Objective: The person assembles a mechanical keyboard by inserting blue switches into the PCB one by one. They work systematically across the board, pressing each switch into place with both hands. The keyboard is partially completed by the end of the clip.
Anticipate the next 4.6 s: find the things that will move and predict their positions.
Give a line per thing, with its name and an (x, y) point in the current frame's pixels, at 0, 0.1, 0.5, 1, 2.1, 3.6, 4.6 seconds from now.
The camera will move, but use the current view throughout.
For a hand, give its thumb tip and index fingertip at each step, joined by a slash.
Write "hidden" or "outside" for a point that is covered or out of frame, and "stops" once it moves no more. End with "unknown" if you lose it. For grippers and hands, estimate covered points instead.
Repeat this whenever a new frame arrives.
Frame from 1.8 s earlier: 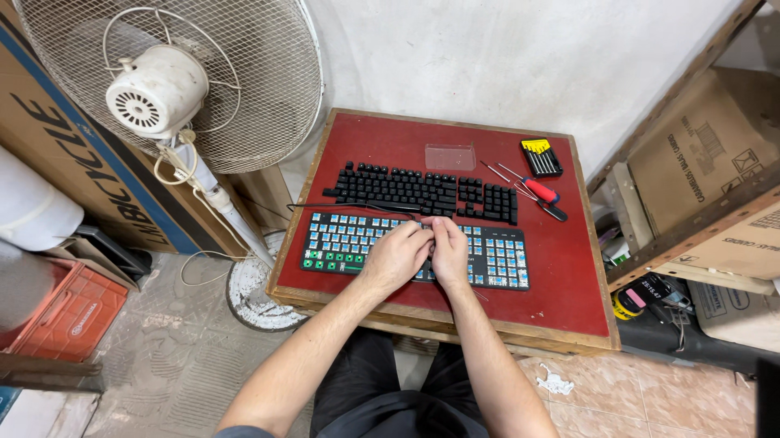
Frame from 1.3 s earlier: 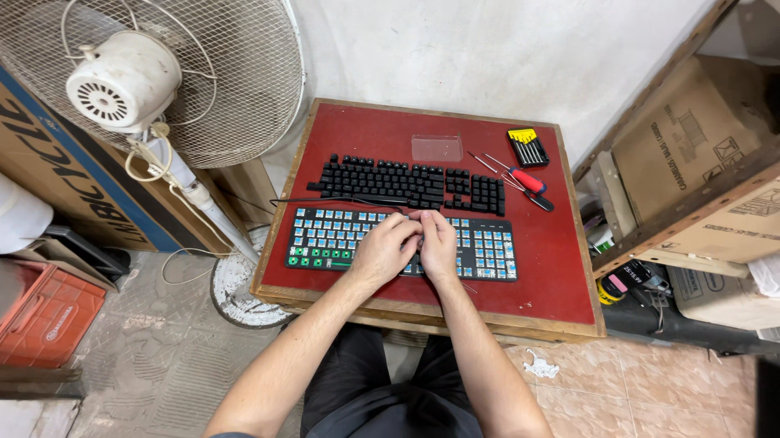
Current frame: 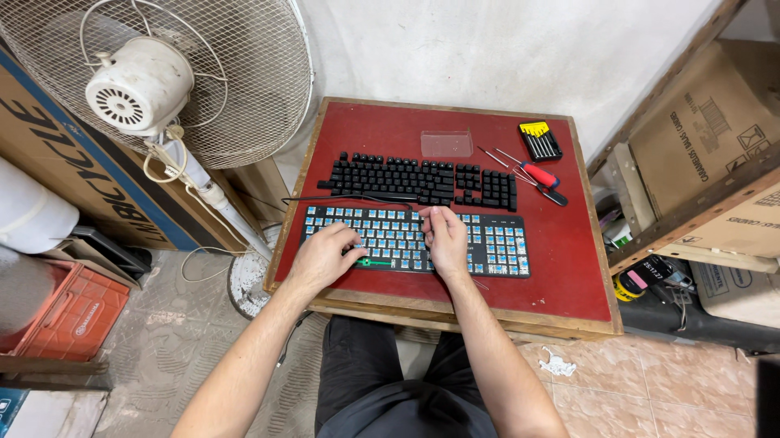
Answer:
left hand: (362, 252)/(360, 244) (356, 252)/(358, 245) (355, 258)/(354, 250) (356, 255)/(355, 252) (432, 232)/(439, 218) (343, 252)/(345, 249) (431, 248)/(436, 237)
right hand: (436, 210)/(420, 214) (436, 210)/(420, 214) (436, 210)/(419, 214) (435, 211)/(419, 215) (448, 207)/(415, 199) (444, 207)/(417, 210) (455, 208)/(418, 202)

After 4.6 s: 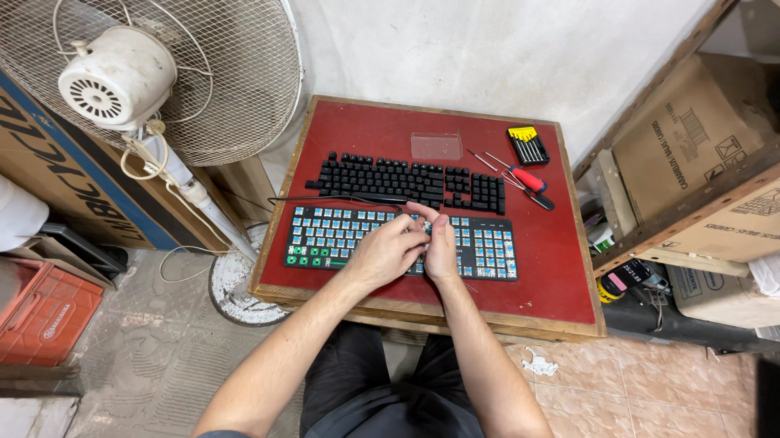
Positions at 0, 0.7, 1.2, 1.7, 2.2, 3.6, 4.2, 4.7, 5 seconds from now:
blue keyboard switch: hidden hidden hidden hidden hidden (327, 229) (309, 249) stops
left hand: (422, 250)/(427, 238) (317, 244)/(323, 240) (322, 251)/(324, 251) (324, 253)/(327, 256) (345, 251)/(349, 256) (326, 237)/(330, 225) (310, 252)/(310, 248) stops
right hand: (446, 210)/(409, 203) (437, 208)/(410, 208) (437, 208)/(410, 210) (436, 208)/(409, 210) (438, 209)/(409, 210) (412, 214)/(407, 210) (413, 214)/(406, 213) (421, 210)/(406, 213) (422, 209)/(407, 213)

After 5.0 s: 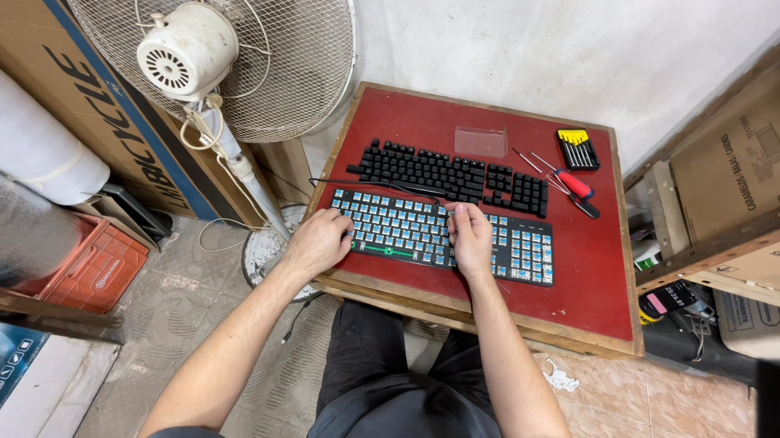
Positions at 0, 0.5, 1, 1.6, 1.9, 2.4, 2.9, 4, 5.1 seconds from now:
blue keyboard switch: hidden hidden hidden (421, 215) (353, 215) (338, 231) (335, 229) hidden hidden
left hand: (348, 237)/(347, 233) (351, 236)/(348, 235) (428, 229)/(433, 219) (417, 218)/(423, 212) (353, 218)/(356, 210) (336, 232)/(334, 232) (336, 231)/(330, 233) (457, 242)/(460, 229) (392, 223)/(401, 214)
right hand: (462, 205)/(446, 208) (469, 206)/(448, 207) (488, 209)/(456, 189) (484, 208)/(451, 193) (484, 207)/(450, 199) (483, 206)/(450, 201) (483, 206)/(450, 201) (489, 217)/(473, 181) (485, 210)/(455, 189)

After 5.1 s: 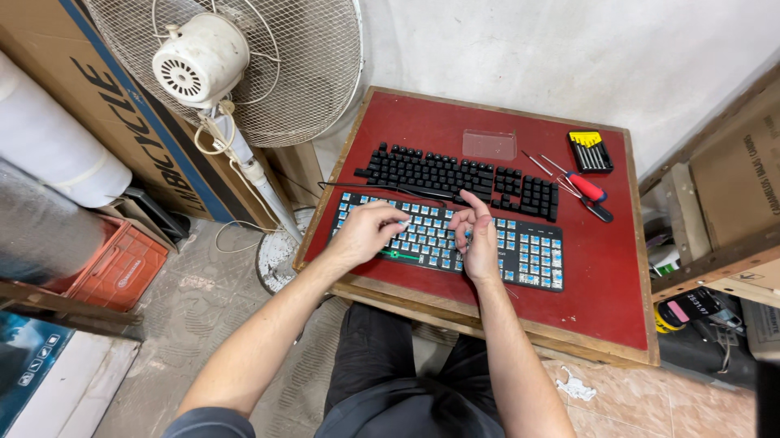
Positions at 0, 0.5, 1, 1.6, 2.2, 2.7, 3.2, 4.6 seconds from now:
blue keyboard switch: (403, 224) (330, 243) stops
blue keyboard switch: hidden hidden hidden hidden hidden (466, 224) (369, 226) (346, 245)
left hand: (400, 226)/(408, 217) (329, 245)/(333, 241) (333, 244)/(334, 241) (331, 246)/(330, 246) (434, 239)/(438, 229) (464, 230)/(463, 223) (366, 229)/(371, 224) (342, 246)/(348, 246)

